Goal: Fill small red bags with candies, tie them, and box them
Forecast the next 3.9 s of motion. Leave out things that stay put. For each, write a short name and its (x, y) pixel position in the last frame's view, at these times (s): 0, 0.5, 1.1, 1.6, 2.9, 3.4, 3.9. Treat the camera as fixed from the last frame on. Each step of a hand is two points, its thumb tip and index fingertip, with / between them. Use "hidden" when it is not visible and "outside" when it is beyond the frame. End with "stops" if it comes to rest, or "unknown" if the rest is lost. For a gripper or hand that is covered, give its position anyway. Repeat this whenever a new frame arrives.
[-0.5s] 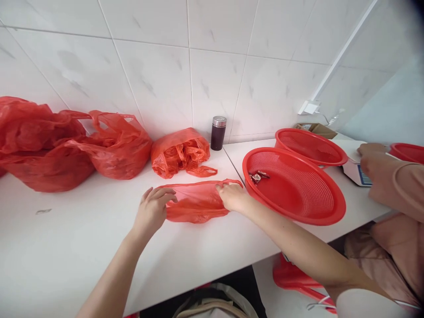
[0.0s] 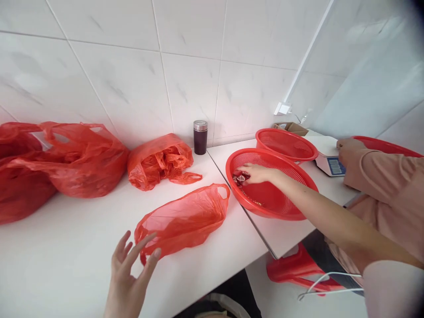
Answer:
small red plastic bag: (184, 222) (188, 222) (207, 251) (197, 238) (188, 237) (193, 233) (201, 228)
handful of red wrapped candies: (241, 178) (242, 183) (202, 224) (194, 239) (188, 231) (187, 235) (187, 235)
left hand: (156, 249)/(153, 236) (164, 242)/(160, 240) (174, 253)/(174, 218) (164, 269)/(172, 223) (156, 273)/(161, 232) (161, 268)/(159, 229) (178, 247)/(182, 223)

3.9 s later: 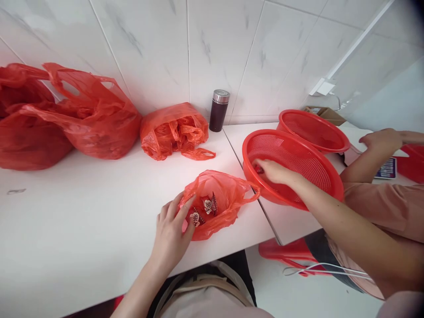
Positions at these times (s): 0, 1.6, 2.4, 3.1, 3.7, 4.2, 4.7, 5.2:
small red plastic bag: (212, 205) (200, 206) (197, 209) (186, 198) hidden hidden (179, 192) (165, 200)
red plastic colander basket: (292, 169) (292, 169) (292, 169) (292, 169) (301, 184) (280, 157) (278, 161) (278, 161)
handful of red wrapped candies: (204, 210) (204, 210) (204, 210) hidden hidden hidden (169, 199) hidden
left hand: (187, 217)/(192, 197) (172, 220)/(165, 198) (169, 220)/(148, 198) (106, 178)/(110, 157) unknown

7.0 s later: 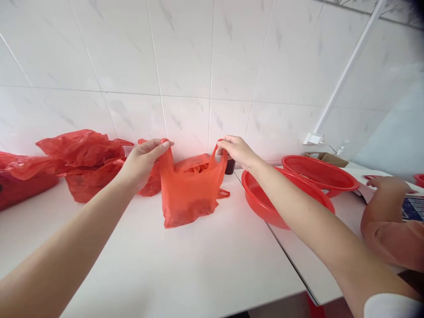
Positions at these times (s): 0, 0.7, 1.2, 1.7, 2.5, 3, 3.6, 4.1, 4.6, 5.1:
small red plastic bag: (190, 194) (192, 196) (197, 185) (209, 183) (200, 195) (199, 198) (197, 206) (200, 208) (201, 209) (200, 204)
left hand: (170, 142)/(174, 144) (196, 157)/(196, 170) (182, 178)/(193, 176) (180, 183)/(181, 192) (183, 187)/(182, 181) (176, 208)/(184, 196) (177, 212)/(187, 203) (180, 213)/(192, 203) (181, 213)/(192, 203) (191, 205)/(191, 190)
right hand: (217, 148)/(220, 153) (203, 162)/(201, 160) (198, 168)/(192, 165) (209, 164)/(214, 171) (198, 191)/(203, 186) (206, 191)/(212, 187) (203, 200)/(208, 200) (209, 202)/(212, 202) (210, 203)/(213, 203) (209, 199)/(212, 199)

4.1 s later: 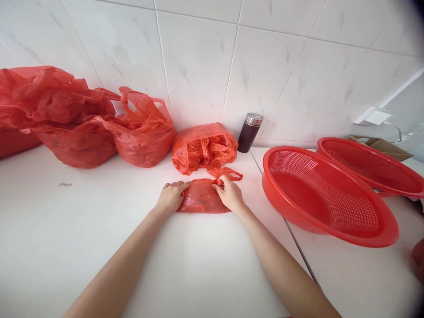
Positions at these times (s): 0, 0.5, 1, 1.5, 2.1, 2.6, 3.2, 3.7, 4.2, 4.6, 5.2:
small red plastic bag: (203, 197) (203, 199) (201, 193) (201, 189) (199, 198) (197, 202) (212, 212) (46, 250) outside (24, 180) (24, 180)
small red plastic bag: hidden hidden hidden hidden hidden hidden (218, 172) (218, 172) (216, 176) (212, 181) (225, 176)
left hand: (179, 194)/(194, 183) (180, 193)/(194, 184) (192, 188)/(193, 169) (189, 185)/(190, 172) (199, 189)/(195, 181) (181, 183)/(178, 195) (206, 189)/(205, 191) unknown
right hand: (214, 185)/(218, 185) (216, 187)/(219, 187) (216, 183)/(219, 183) (219, 180)/(224, 179) (211, 187)/(215, 187) (225, 177)/(231, 186) (235, 173)/(235, 175) (234, 178)/(233, 174) (226, 184)/(225, 181) (218, 189)/(217, 188) (227, 163)/(228, 159)

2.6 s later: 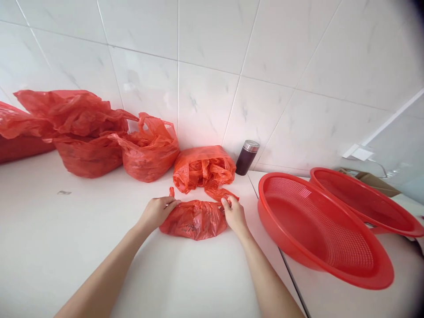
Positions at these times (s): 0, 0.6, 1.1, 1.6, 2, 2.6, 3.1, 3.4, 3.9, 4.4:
small red plastic bag: (197, 220) (210, 230) (61, 253) outside (63, 188) stops
small red plastic bag: hidden (216, 193) (216, 193) (214, 196) (210, 200) (223, 197) (226, 195) (233, 213) outside (232, 244)
left hand: (180, 200)/(175, 212) (203, 208)/(202, 210) unknown
right hand: (223, 198)/(227, 207) (232, 194)/(232, 196) (231, 200)/(231, 196) (223, 206)/(222, 201) (214, 209)/(213, 209) (226, 184)/(227, 181) (227, 224)/(221, 222) (274, 251)/(272, 246) (280, 222)/(284, 226) (307, 236)/(313, 239)

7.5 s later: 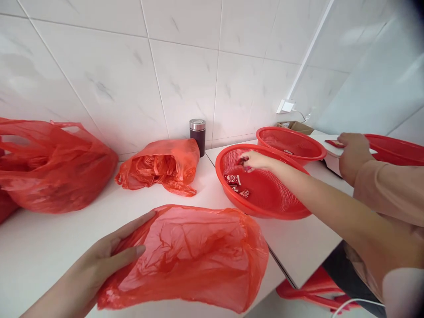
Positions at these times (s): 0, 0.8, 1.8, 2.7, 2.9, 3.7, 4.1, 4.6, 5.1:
small red plastic bag: hidden (191, 247) (187, 252) (179, 248) (180, 246) (182, 246) (182, 253) (180, 249) (181, 247)
handful of red wrapped candies: (242, 162) (189, 236) (188, 245) stops
handful of red wrapped candies: (235, 184) (235, 184) (233, 177) (198, 222) (196, 237) stops
right hand: (241, 167)/(237, 166) (205, 232)/(184, 225) (231, 175)/(228, 169) (200, 227)/(184, 217) (203, 218)/(190, 216) unknown

